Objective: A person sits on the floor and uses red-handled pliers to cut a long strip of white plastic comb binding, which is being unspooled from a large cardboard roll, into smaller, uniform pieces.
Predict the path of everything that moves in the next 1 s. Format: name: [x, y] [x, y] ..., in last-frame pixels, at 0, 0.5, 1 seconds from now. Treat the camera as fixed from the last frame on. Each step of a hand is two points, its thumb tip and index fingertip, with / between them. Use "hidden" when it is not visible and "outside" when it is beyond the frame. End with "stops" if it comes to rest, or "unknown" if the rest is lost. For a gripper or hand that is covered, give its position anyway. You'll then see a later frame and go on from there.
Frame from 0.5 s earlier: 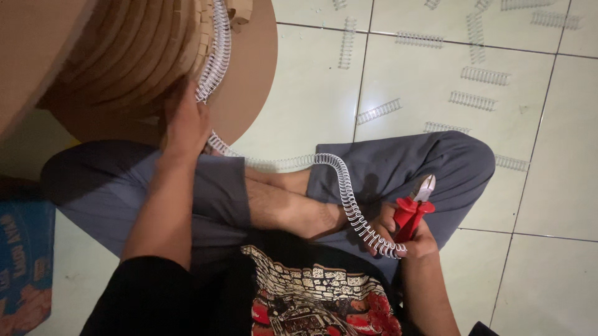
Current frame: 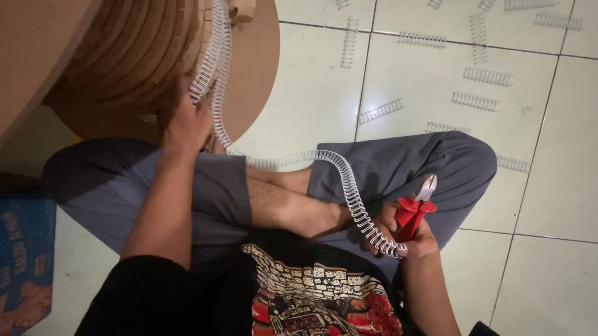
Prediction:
red-handled pliers: [415, 209] [406, 204] [401, 207]
long white binding strip: [266, 162] [249, 164] [237, 159]
left hand: [205, 102]/[197, 86] [213, 116]/[226, 102] [246, 106]/[244, 59]
right hand: [402, 264]/[396, 237] [390, 260]/[385, 232] [387, 255]/[379, 231]

